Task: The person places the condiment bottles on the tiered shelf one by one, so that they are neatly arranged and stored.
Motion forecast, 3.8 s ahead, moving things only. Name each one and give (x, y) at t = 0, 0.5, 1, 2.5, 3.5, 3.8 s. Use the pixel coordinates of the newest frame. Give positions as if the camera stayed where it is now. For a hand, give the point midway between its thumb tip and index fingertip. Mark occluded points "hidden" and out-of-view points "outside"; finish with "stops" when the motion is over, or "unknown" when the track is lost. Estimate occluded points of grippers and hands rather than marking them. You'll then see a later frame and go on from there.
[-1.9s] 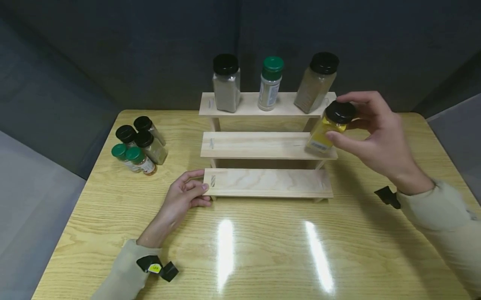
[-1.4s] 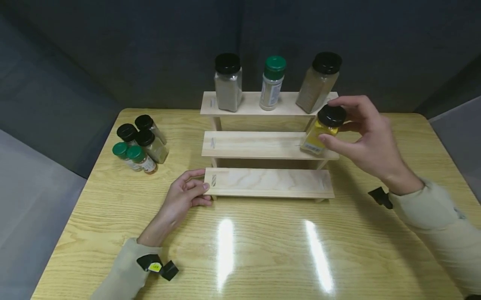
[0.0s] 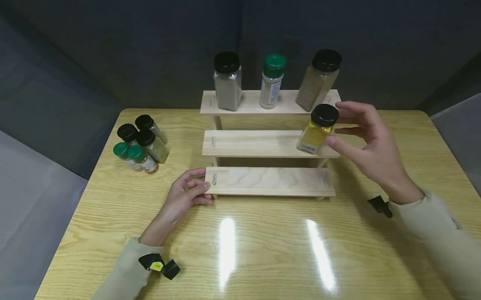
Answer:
small green-capped bottle of reddish spice: (143, 160) (143, 160) (143, 160) (143, 158) (166, 157) hidden
left hand: (216, 177) (215, 177) (215, 177) (150, 151) (172, 148) unknown
right hand: (338, 123) (353, 150) (333, 170) (330, 172) (329, 173) unknown

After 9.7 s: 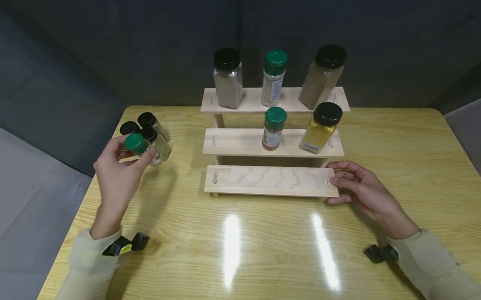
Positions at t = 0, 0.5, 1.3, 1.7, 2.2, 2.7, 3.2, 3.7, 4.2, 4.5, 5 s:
small green-capped bottle of pale spice: (143, 149) (170, 131) (218, 122) (223, 127) stops
round black-capped shaker of whitish powder: (131, 130) (131, 130) (131, 130) (131, 130) (131, 130) (131, 130) (131, 130) (131, 130) (131, 130) (136, 136) (134, 141)
left hand: (156, 145) (181, 128) (229, 119) (236, 121) (237, 124) (212, 125) (136, 122) (131, 127) (140, 132) (145, 135) (140, 137)

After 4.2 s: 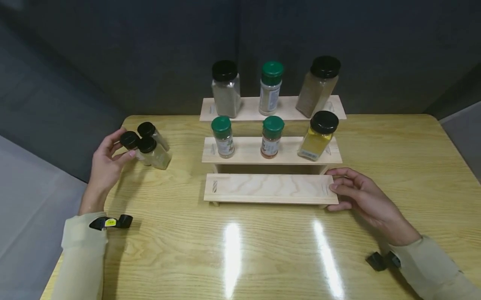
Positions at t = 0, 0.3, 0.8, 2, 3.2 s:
round black-capped shaker of whitish powder: (136, 146) (136, 146) (134, 150) (192, 178) hidden
left hand: (140, 141) (144, 143) (140, 146) (194, 176) unknown

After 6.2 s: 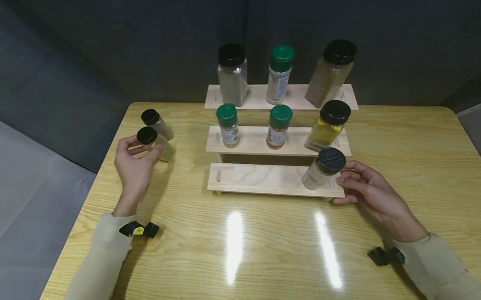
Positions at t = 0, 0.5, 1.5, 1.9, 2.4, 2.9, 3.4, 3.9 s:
square black-capped jar of greenish-beige spice: (156, 144) (173, 148) (262, 163) (270, 165) stops
left hand: (162, 141) (178, 147) (266, 164) (275, 165) (277, 167) (276, 168) (246, 159) (142, 116)

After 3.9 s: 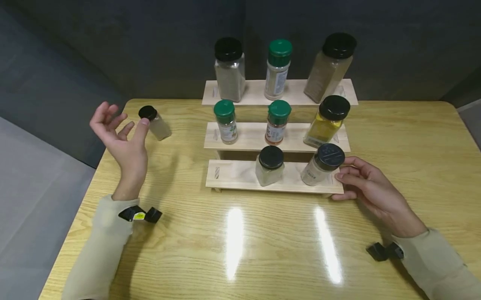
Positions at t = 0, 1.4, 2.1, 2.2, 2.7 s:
square black-capped jar of gray-brown spice: (156, 123) (155, 129) (176, 147) (182, 150) hidden
left hand: (139, 113) (163, 126) (182, 146) (187, 150) unknown

